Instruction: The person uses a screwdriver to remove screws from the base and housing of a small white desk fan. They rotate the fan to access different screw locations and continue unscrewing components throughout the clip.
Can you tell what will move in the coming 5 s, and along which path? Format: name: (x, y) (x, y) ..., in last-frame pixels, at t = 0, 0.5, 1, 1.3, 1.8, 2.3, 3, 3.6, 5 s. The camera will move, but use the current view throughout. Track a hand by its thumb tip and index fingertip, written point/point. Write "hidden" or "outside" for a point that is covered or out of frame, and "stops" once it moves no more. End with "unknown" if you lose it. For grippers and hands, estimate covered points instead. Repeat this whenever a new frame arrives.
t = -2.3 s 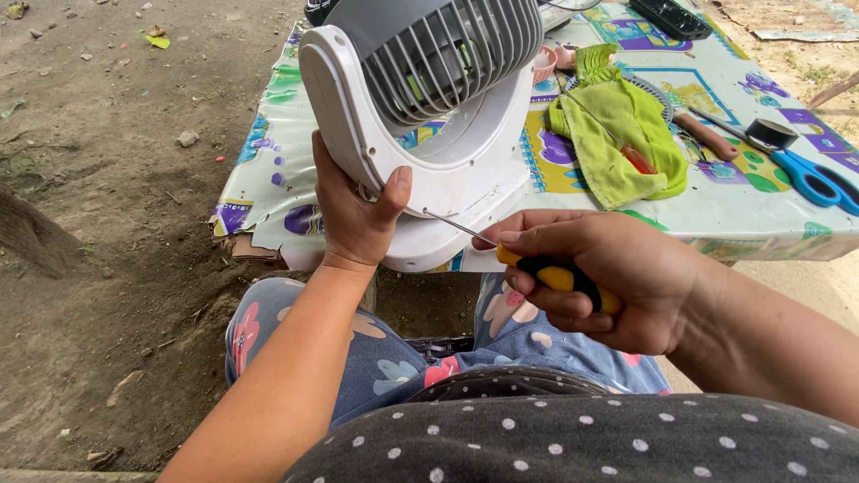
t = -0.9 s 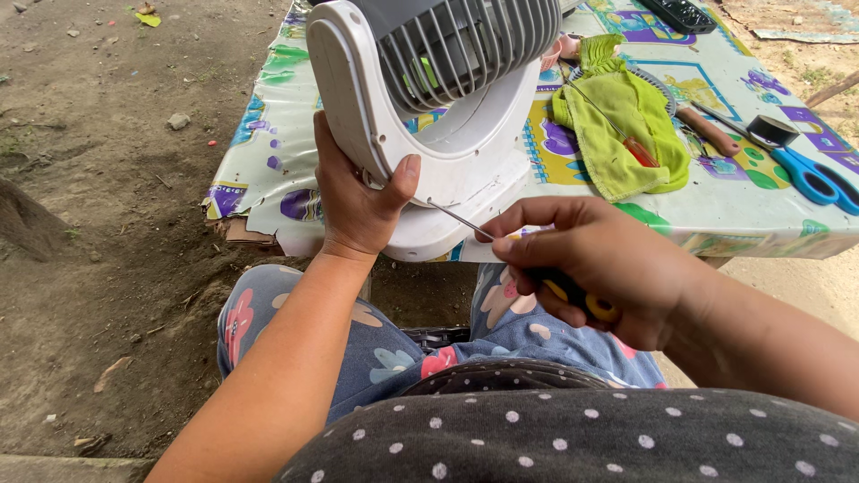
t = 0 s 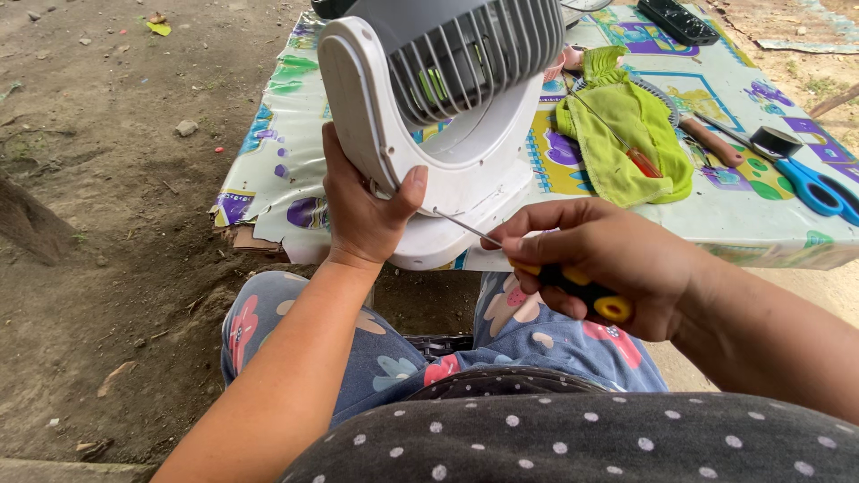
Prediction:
small white desk fan: (438, 110) (435, 114) (440, 116) (414, 103) (391, 97) (388, 99) (387, 100) (391, 99) (372, 90)
yellow and black screwdriver: (540, 270) (536, 266) (504, 274) (543, 248) (543, 216) (517, 208) (512, 201) (517, 155) (479, 111)
left hand: (419, 172)/(363, 123) (418, 180)/(364, 127) (423, 183)/(364, 125) (385, 146)/(341, 101) (333, 102)/(325, 87) (336, 103)/(320, 86) (338, 104)/(325, 93) (337, 102)/(322, 84) (339, 108)/(319, 84)
right hand: (519, 245)/(506, 254) (508, 246)/(486, 263) (490, 285)/(476, 254) (522, 267)/(503, 235) (544, 237)/(536, 208) (516, 223)/(505, 200) (508, 211)/(502, 193) (539, 162)/(535, 137) (460, 127)/(486, 86)

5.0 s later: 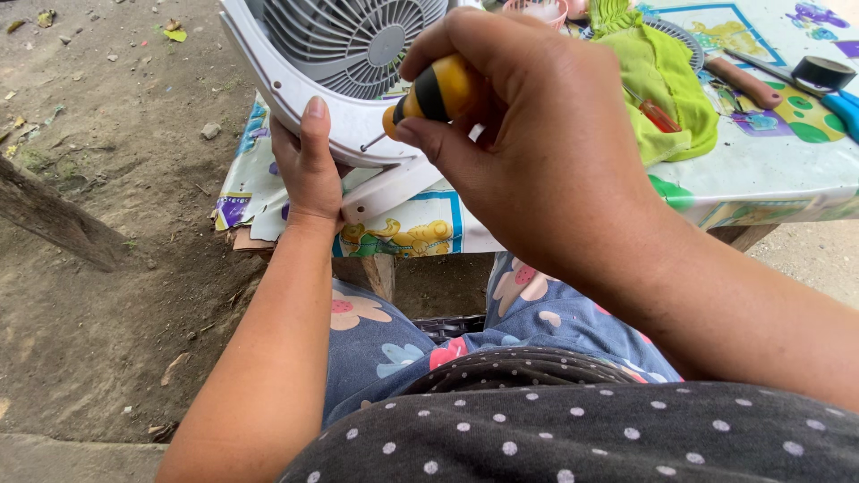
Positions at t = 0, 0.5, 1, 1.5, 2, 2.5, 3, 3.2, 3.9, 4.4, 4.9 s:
small white desk fan: (352, 83) (402, 79) (470, 57) (490, 46) (486, 41) (483, 49) (490, 26) (499, 34) (501, 49) (516, 44) (444, 40)
yellow and black screwdriver: (419, 105) (509, 106) (596, 150) (608, 142) (611, 134) (605, 144) (614, 82) (649, 91) (744, 41) outside (566, 2)
left hand: (315, 109)/(301, 84) (370, 85)/(323, 61) (473, 60)/outside (492, 75)/outside (482, 60)/outside (487, 76)/outside outside outside (490, 14)/outside (505, 29)/outside (435, 50)/outside
right hand: (401, 124)/(421, 75) (539, 61)/(538, 100) (620, 144)/(578, 167) (625, 113)/(587, 149) (601, 150)/(577, 123) (601, 120)/(568, 166) (611, 99)/(598, 74) (649, 88)/(628, 93) (666, 96)/(703, 85) (536, 68)/(575, 22) (486, 65)/(482, 19)

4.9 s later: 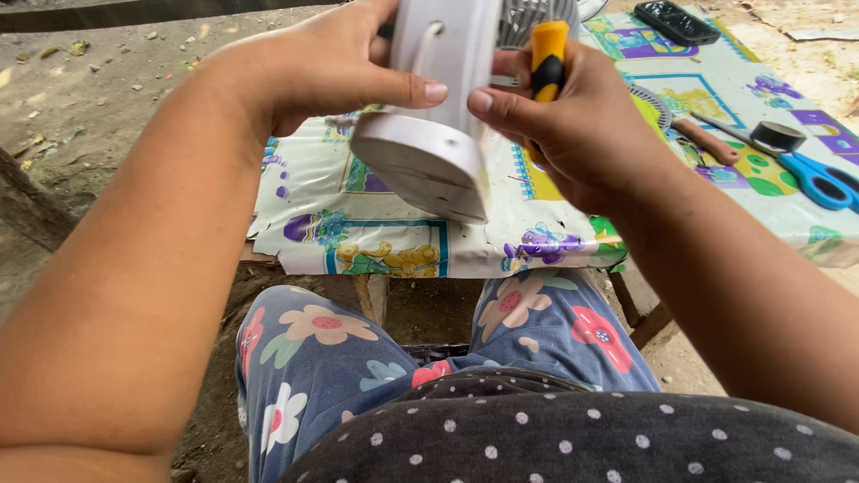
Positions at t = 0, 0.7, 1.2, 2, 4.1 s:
small white desk fan: (450, 81) (427, 103) (407, 104) (401, 105) (449, 102)
yellow and black screwdriver: (548, 59) (516, 151) (495, 94) (491, 83) hidden
left hand: (442, 88)/(435, 18) (389, 59)/(364, 24) (382, 44)/(356, 14) (383, 42)/(351, 9) (426, 35)/outside
right hand: (482, 102)/(481, 66) (503, 178)/(489, 138) (487, 115)/(476, 88) (502, 100)/(486, 133) (647, 103)/(665, 146)

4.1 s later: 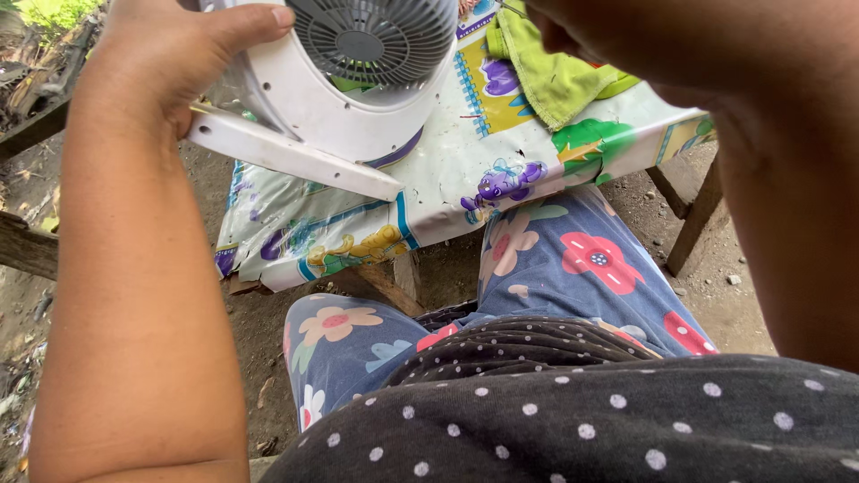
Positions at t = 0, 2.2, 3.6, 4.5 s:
small white desk fan: (342, 83) (327, 97) (350, 64) (331, 70)
yellow and black screwdriver: hidden hidden outside (457, 4)
left hand: (275, 27)/outside (274, 44)/(245, 9) (323, 77)/outside (334, 98)/outside
right hand: outside/(552, 35) (358, 5)/(388, 47) outside/(417, 20) outside/(420, 37)

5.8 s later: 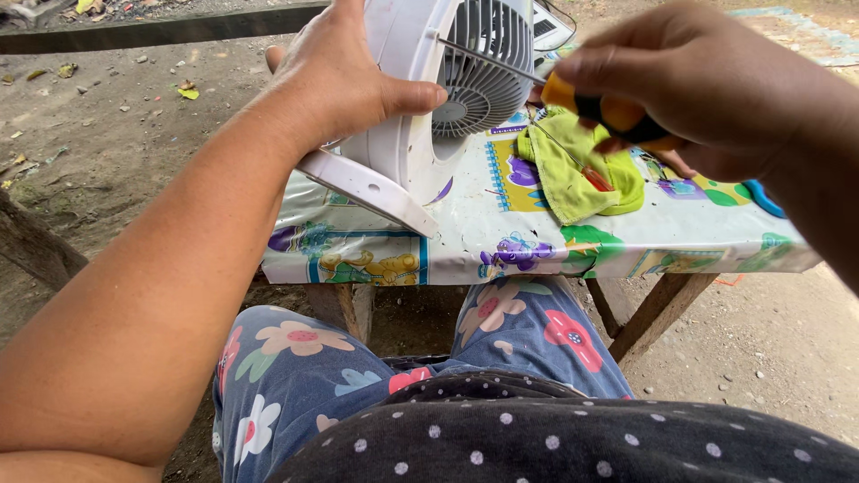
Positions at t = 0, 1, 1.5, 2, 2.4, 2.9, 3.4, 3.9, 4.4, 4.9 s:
small white desk fan: (429, 99) (437, 106) (422, 102) (421, 110) (416, 111) (407, 112) (412, 124) (400, 124) (400, 112) (397, 128)
yellow and black screwdriver: (574, 97) (555, 116) (575, 73) (557, 113) (542, 102) (580, 89) (584, 123) (566, 118) (577, 88) (576, 117)
left hand: (435, 108)/outside (429, 132)/(392, 0) (430, 118)/outside (418, 132)/outside (408, 135)/(350, 1) (398, 93)/(364, 26) (377, 69)/(390, 49) (360, 72)/(374, 53) (375, 65)/(383, 47) (370, 96)/(383, 57)
right hand: (573, 70)/(565, 88) (557, 127)/(567, 123) (588, 39)/(547, 74) (564, 87)/(526, 140) (519, 113)/(535, 100) (590, 63)/(563, 95) (602, 98)/(568, 150) (555, 134)/(557, 108) (601, 34)/(580, 81) (558, 88)/(575, 154)

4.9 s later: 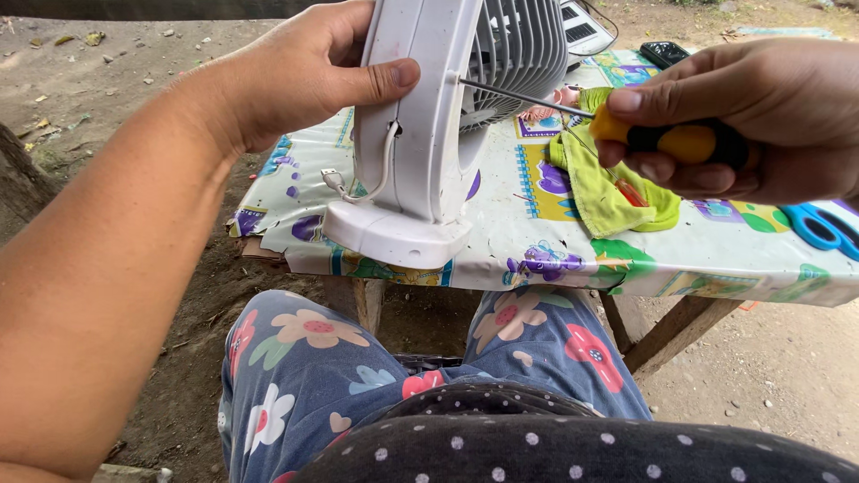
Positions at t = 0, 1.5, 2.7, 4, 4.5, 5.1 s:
small white desk fan: (436, 121) (427, 110) (416, 106) (411, 116) (417, 116) (422, 131)
yellow and black screwdriver: (623, 126) (618, 85) (593, 60) (568, 72) (607, 64) (580, 103)
left hand: (415, 85)/(429, 46) (395, 71)/(405, 44) (387, 66)/(394, 53) (371, 88)/(381, 58) (376, 84)/(384, 56) (395, 120)/(391, 67)
right hand: (609, 95)/(616, 164) (628, 51)/(593, 109) (563, 99)/(587, 47) (570, 95)/(575, 84) (593, 30)/(598, 97) (561, 118)/(576, 119)

